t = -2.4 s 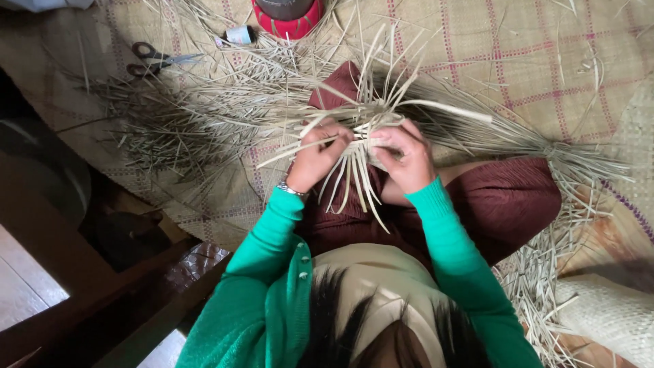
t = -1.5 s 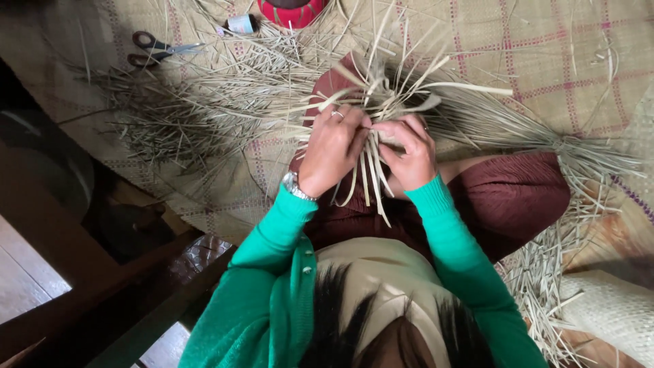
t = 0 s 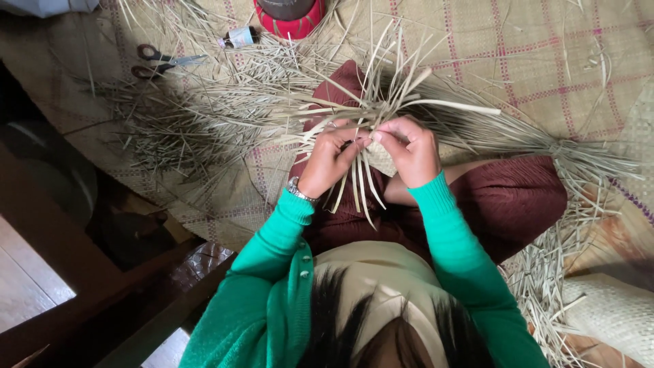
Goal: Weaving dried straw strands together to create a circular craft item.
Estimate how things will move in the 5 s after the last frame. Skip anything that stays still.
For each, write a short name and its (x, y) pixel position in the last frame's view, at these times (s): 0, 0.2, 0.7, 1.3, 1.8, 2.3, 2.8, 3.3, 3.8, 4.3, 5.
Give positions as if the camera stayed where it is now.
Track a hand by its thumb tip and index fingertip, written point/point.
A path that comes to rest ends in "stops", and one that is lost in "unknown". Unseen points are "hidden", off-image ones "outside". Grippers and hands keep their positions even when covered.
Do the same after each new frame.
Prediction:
left hand: (367, 141)/(372, 143) (367, 142)/(372, 142) (358, 139)/(359, 143) (374, 141)/(369, 135) (372, 133)/(367, 126) (242, 99)/(236, 97) (365, 135)/(363, 135) (369, 140)/(370, 138) (359, 145)/(366, 139) (370, 143)/(371, 146) (365, 135)/(370, 127)
right hand: (375, 139)/(376, 132) (372, 142)/(376, 135) (366, 150)/(362, 150) (376, 134)/(374, 128) (372, 152)/(371, 151) (376, 135)/(380, 126) (374, 145)/(376, 131) (375, 137)/(380, 133) (375, 161)/(367, 148) (376, 134)/(375, 134) (373, 145)/(375, 143)

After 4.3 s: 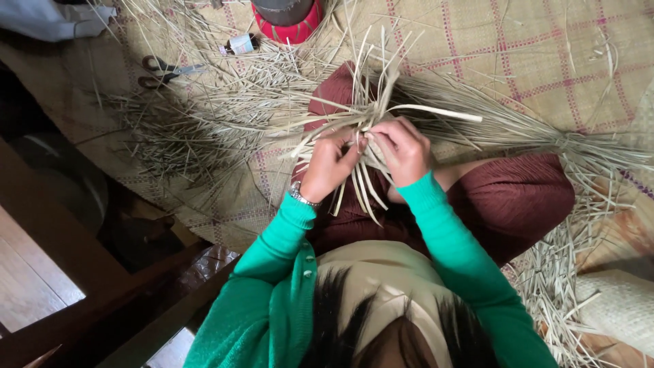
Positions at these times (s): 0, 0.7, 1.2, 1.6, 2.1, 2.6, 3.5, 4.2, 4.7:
left hand: (364, 142)/(365, 145) (360, 134)/(364, 126) (361, 128)/(346, 140) (362, 127)/(354, 137) (351, 145)/(352, 140) (372, 145)/(363, 141) (375, 128)/(363, 136) (362, 137)/(354, 140) (363, 138)/(363, 135)
right hand: (371, 133)/(370, 133) (369, 144)/(371, 141) (360, 155)/(361, 149) (358, 150)/(358, 147) (377, 161)/(370, 162) (380, 160)/(374, 158) (368, 159)/(362, 159) (367, 131)/(364, 128) (365, 130)/(359, 124)

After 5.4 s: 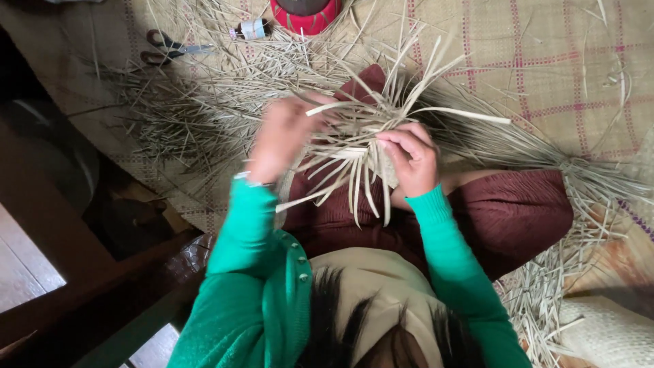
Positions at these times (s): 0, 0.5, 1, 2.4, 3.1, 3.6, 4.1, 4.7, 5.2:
partly woven straw basket: (376, 147) (377, 150) (383, 145) (385, 153) (391, 159) (388, 151) (387, 155) (393, 157) (395, 156)
left hand: (323, 104)/(335, 109) (365, 144)/(367, 136) (363, 149)/(365, 147) (377, 158)/(381, 154) (377, 160)/(383, 158) (371, 156)/(376, 153) (376, 155)/(376, 149) (383, 153)/(377, 154) (383, 153)/(384, 150)
right hand: (381, 142)/(378, 138) (378, 150)/(377, 142) (373, 156)/(370, 150) (384, 142)/(383, 140) (384, 153)/(387, 148) (379, 158)/(378, 160) (392, 163)/(383, 157) (400, 145)/(395, 141) (391, 149)/(393, 143)

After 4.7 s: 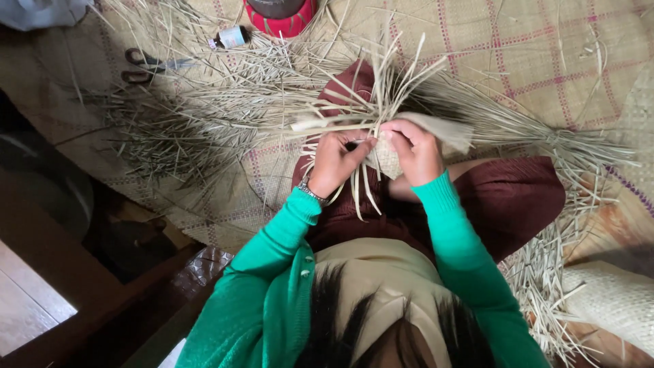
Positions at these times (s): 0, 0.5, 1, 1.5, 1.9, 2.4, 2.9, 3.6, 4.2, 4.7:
left hand: (372, 143)/(367, 145) (372, 143)/(372, 139) (378, 148)/(378, 142) (367, 142)/(363, 142) (368, 143)/(364, 139) (363, 126)/(358, 135) (356, 143)/(357, 142) (363, 150)/(365, 148) (356, 145)/(362, 145) (366, 152)/(368, 153)
right hand: (388, 133)/(382, 129) (380, 137)/(381, 131) (380, 135)/(381, 134) (371, 154)/(368, 155) (375, 137)/(370, 133) (374, 141)/(367, 136) (371, 146)/(368, 140) (369, 143)/(372, 143) (388, 151)/(384, 141) (374, 141)/(370, 138)

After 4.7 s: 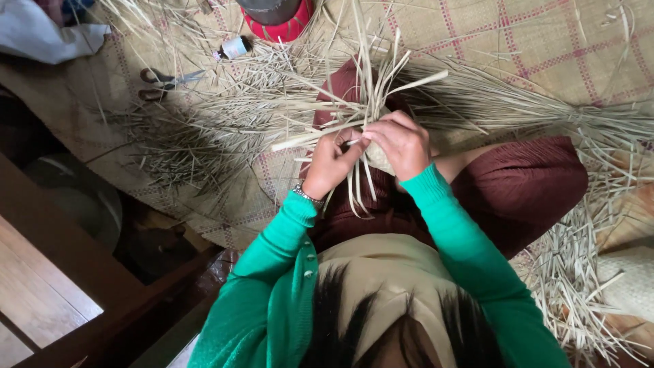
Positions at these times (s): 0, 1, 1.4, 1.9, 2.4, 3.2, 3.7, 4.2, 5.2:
left hand: (363, 145)/(365, 147) (369, 145)/(369, 141) (369, 144)/(371, 142) (367, 143)/(357, 146) (373, 146)/(372, 145) (365, 135)/(360, 139) (348, 142)/(356, 142) (358, 143)/(362, 144) (361, 151)/(363, 151)
right hand: (370, 134)/(366, 131) (372, 134)/(372, 131) (375, 139)/(378, 130) (378, 140)/(371, 137) (378, 138)/(369, 132) (372, 140)/(370, 134) (365, 144)/(365, 141) (363, 157)/(369, 154) (378, 143)/(374, 141)

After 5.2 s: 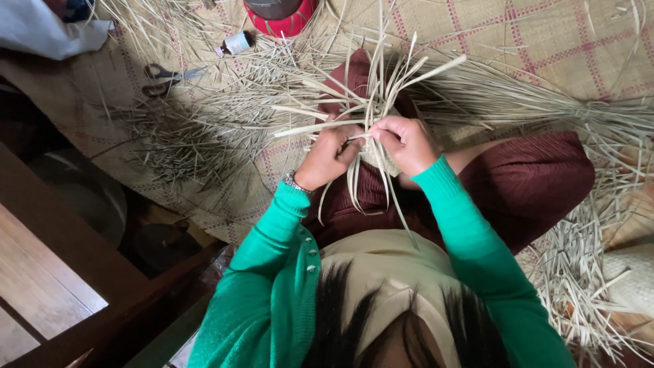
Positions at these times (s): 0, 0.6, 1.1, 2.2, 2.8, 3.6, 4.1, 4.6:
left hand: (361, 146)/(362, 145) (361, 141)/(362, 146) (364, 138)/(363, 141) (364, 138)/(368, 144) (368, 141)/(372, 145) (368, 144)/(368, 148) (371, 143)/(367, 151) (374, 142)/(371, 147)
right hand: (378, 138)/(374, 135) (389, 133)/(386, 130) (381, 151)/(373, 136) (377, 150)/(369, 143) (380, 134)/(379, 126) (380, 149)/(370, 143) (386, 133)/(388, 131) (382, 142)/(384, 136)

